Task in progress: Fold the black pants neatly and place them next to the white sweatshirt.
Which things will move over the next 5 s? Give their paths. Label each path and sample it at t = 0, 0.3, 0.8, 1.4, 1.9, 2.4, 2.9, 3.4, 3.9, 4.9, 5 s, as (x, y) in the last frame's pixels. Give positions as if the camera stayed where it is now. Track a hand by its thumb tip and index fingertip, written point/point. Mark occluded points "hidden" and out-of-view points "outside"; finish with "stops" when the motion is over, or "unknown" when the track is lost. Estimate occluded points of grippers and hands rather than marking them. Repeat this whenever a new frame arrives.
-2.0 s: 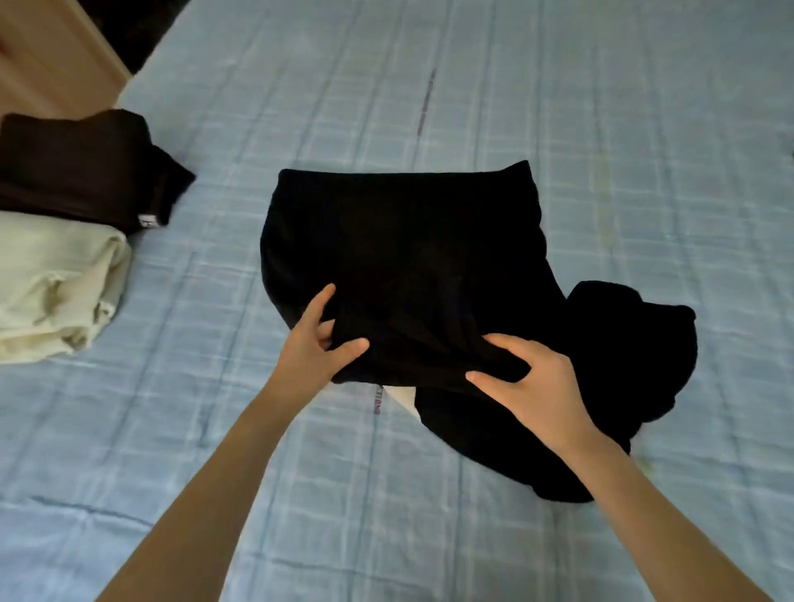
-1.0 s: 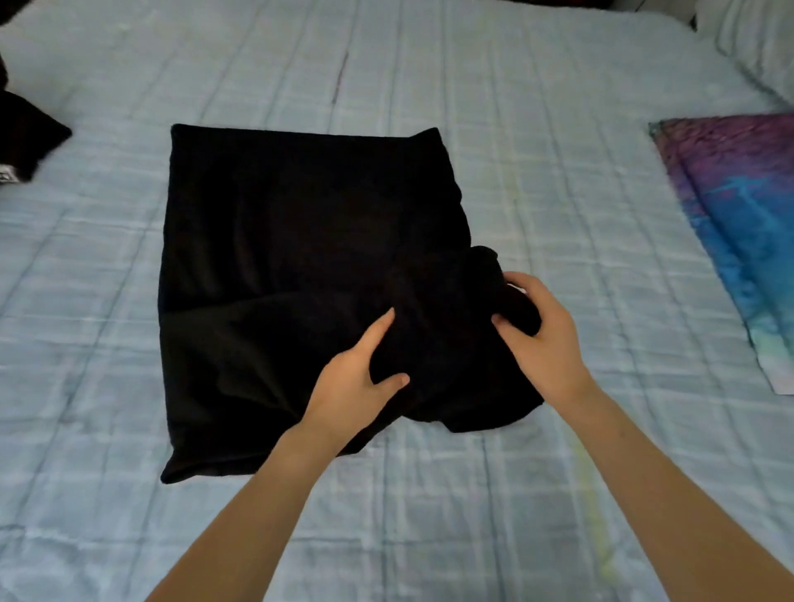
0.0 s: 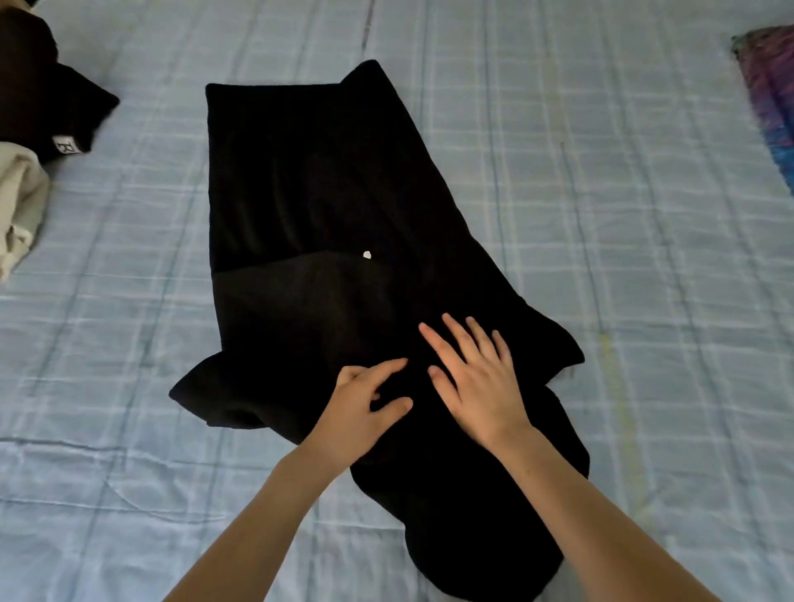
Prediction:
black hoodie with white print: (370, 317) (361, 298) (379, 295) (410, 257) (415, 234) (419, 263) (413, 275) (398, 281) (393, 290) (406, 347) (405, 355)
left hand: (411, 398)/(407, 353) (380, 336)/(391, 310) (411, 205)/(399, 174) (488, 191)/(505, 159) (479, 143)/(488, 101) (494, 143)/(488, 120) (392, 350)/(374, 313) (344, 279)/(334, 257) (343, 326)/(339, 289) (375, 538)/(327, 482) (388, 555)/(347, 488)
right hand: (435, 369)/(426, 327) (438, 326)/(438, 291) (472, 264)/(467, 237) (542, 234)/(542, 212) (504, 204)/(505, 178) (505, 210)/(507, 183) (479, 244)/(471, 219) (460, 298)/(457, 260) (438, 321)/(428, 288) (542, 523)/(532, 476) (552, 519)/(539, 478)

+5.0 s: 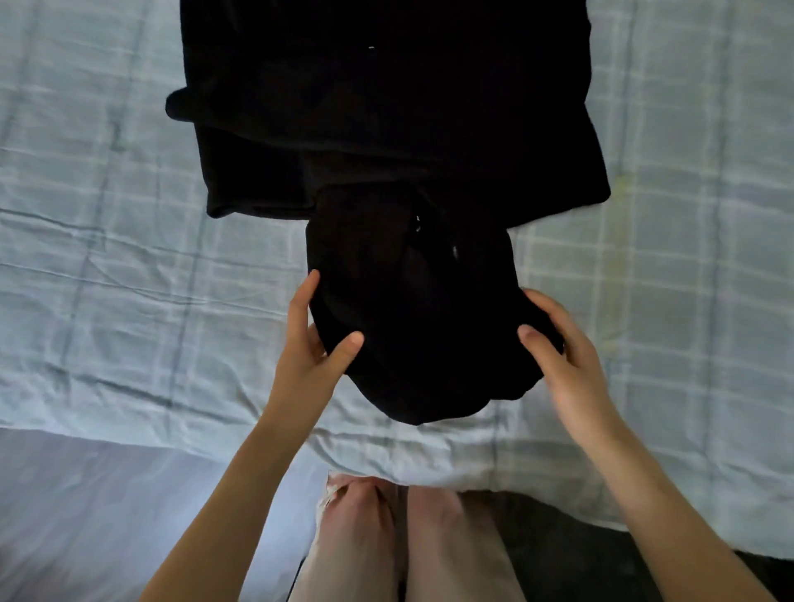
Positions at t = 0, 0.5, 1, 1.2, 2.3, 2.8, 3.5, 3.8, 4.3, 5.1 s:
black hoodie with white print: (397, 143) (389, 154) outside outside (395, 30) (393, 31) (393, 31) (398, 34) (391, 26) (378, 194)
left hand: (359, 338)/(324, 275) (392, 368)/(343, 296) (367, 156)/(305, 63) (366, 58)/outside (378, 31)/outside (345, 102)/(333, 63) (328, 201)/(258, 164) (323, 130)/(261, 105) (317, 133)/(277, 114) (286, 353)/(235, 313)
right hand: (521, 327)/(517, 292) (502, 374)/(525, 316) (518, 145)/(579, 37) (489, 49)/outside (437, 17)/outside (476, 101)/(476, 58) (490, 219)/(536, 178) (502, 181)/(549, 153) (495, 144)/(552, 113) (468, 376)/(522, 325)

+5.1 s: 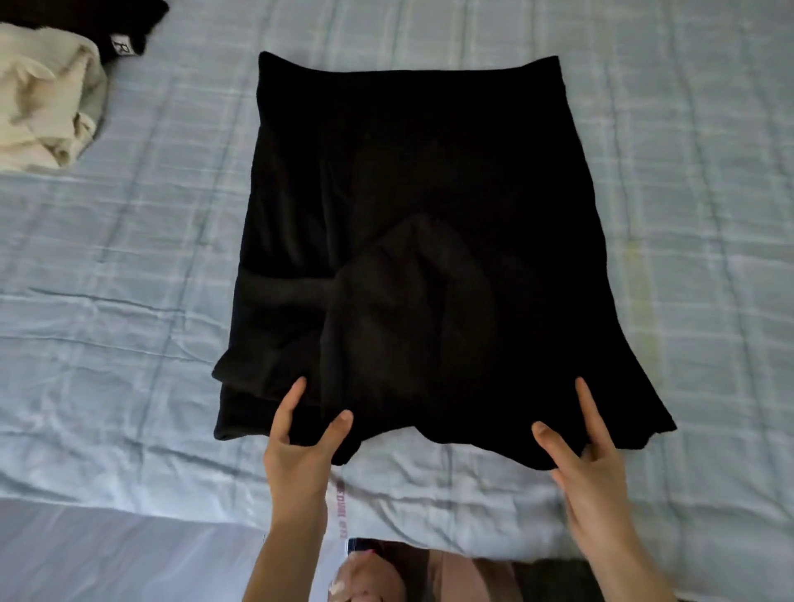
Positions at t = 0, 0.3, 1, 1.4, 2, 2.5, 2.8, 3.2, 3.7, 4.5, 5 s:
black hoodie with white print: (428, 267) (423, 267) (425, 253) (425, 253) (431, 195) (430, 176) (430, 174) (440, 292) (428, 333) (430, 339) (426, 352)
left hand: (353, 414)/(306, 377) (351, 417)/(312, 378) (397, 288)/(390, 256) (399, 248)/(395, 223) (384, 90)/(388, 72) (361, 76)/(363, 69) (349, 93)/(357, 77) (336, 217)/(349, 190) (344, 374)/(353, 350) (346, 376)/(348, 357) (417, 330)/(411, 282)
right hand: (530, 427)/(571, 375) (520, 431)/(566, 381) (427, 282)/(430, 251) (446, 238)/(441, 204) (458, 94)/(440, 79) (490, 68)/(466, 47) (520, 95)/(493, 68) (578, 225)/(539, 195) (547, 372)/(513, 355) (560, 382)/(530, 357) (467, 330)/(462, 286)

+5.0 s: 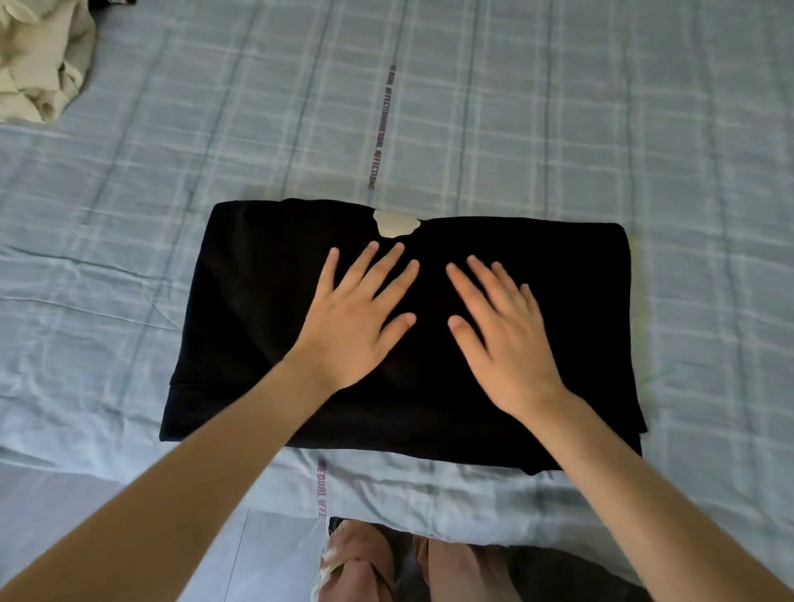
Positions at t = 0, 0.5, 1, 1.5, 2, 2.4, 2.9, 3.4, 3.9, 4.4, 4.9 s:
black hoodie with white print: (416, 335) (415, 335) (415, 315) (416, 315) (416, 315) (416, 315) (388, 321) (383, 321) (475, 308) (500, 300) (494, 310)
left hand: (407, 312)/(405, 263) (387, 227)/(385, 194) (389, 205)/(382, 182) (395, 267)/(395, 232) (318, 256)/(315, 224) (256, 302)/(247, 262) (228, 314)/(191, 266) (227, 328)/(198, 252) (485, 318)/(485, 204) (596, 341)/(599, 254) (661, 356)/(649, 276)
right hand: (459, 315)/(457, 269) (482, 228)/(485, 198) (486, 190)/(487, 202) (438, 257)/(442, 227) (434, 253)/(443, 219) (339, 307)/(344, 266) (345, 305)/(345, 263) (343, 305)/(344, 264) (557, 326)/(578, 284) (623, 328)/(616, 300) (683, 322)/(648, 291)

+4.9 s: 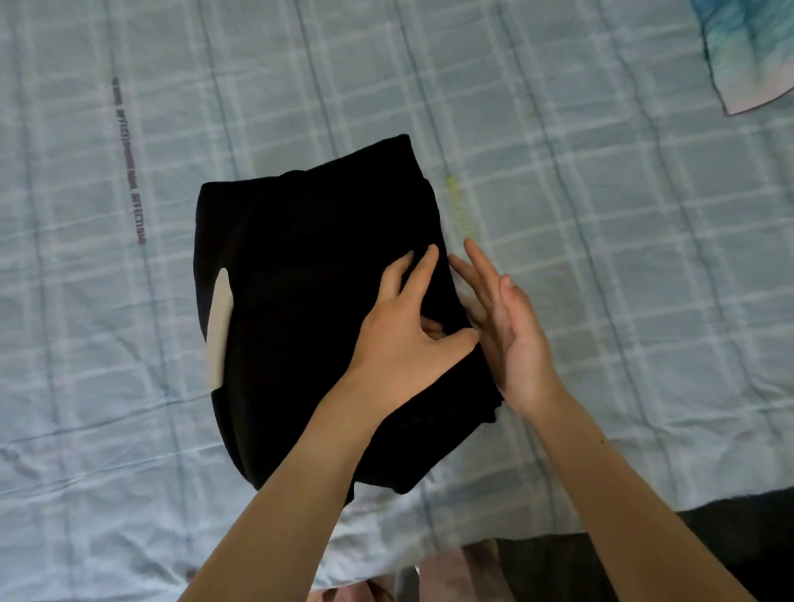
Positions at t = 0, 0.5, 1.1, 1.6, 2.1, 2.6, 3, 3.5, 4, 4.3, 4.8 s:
black hoodie with white print: (341, 317) (336, 314) (362, 326) (372, 335) (372, 335) (366, 337) (359, 328) (364, 320) (354, 321) (359, 315) (361, 321)
left hand: (475, 331)/(441, 240) (429, 323)/(428, 232) (339, 308)/(312, 261) (271, 305)/(257, 252) (302, 329)/(267, 278) (254, 352)/(238, 299) (216, 338)/(208, 299) (254, 300)/(249, 250) (360, 421)/(345, 338) (393, 434)/(380, 348) (374, 427)/(370, 352)
right hand: (493, 278)/(461, 249) (449, 321)/(450, 260) (375, 250)/(368, 193) (387, 283)/(384, 240) (402, 281)/(393, 238) (392, 283)/(386, 248) (317, 345)/(312, 316) (378, 373)/(371, 340) (473, 385)/(478, 376) (514, 391)/(511, 375) (439, 338)/(442, 287)

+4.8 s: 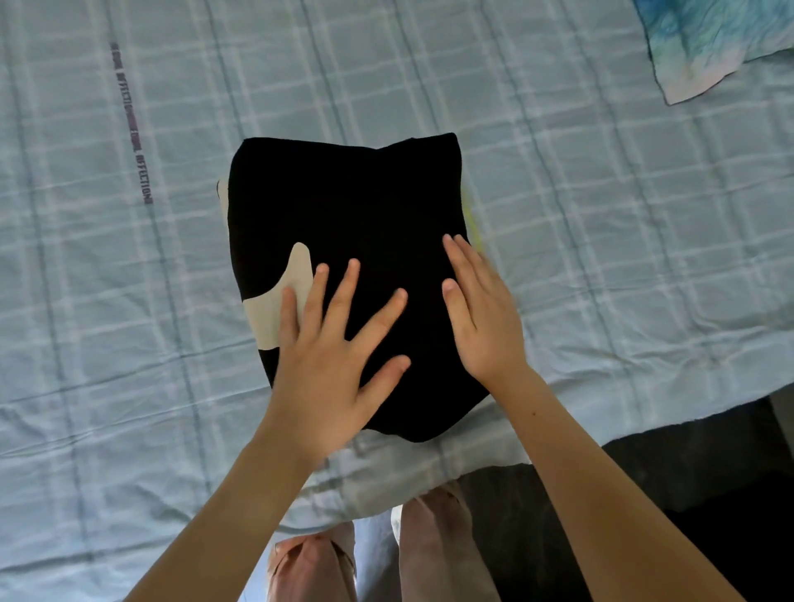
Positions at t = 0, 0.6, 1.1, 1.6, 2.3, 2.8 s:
black hoodie with white print: (366, 279) (380, 319) hidden hidden hidden hidden
left hand: (400, 348)/(392, 286) (291, 334)/(180, 250) unknown
right hand: (449, 278)/(447, 237) (449, 301)/(457, 234) unknown

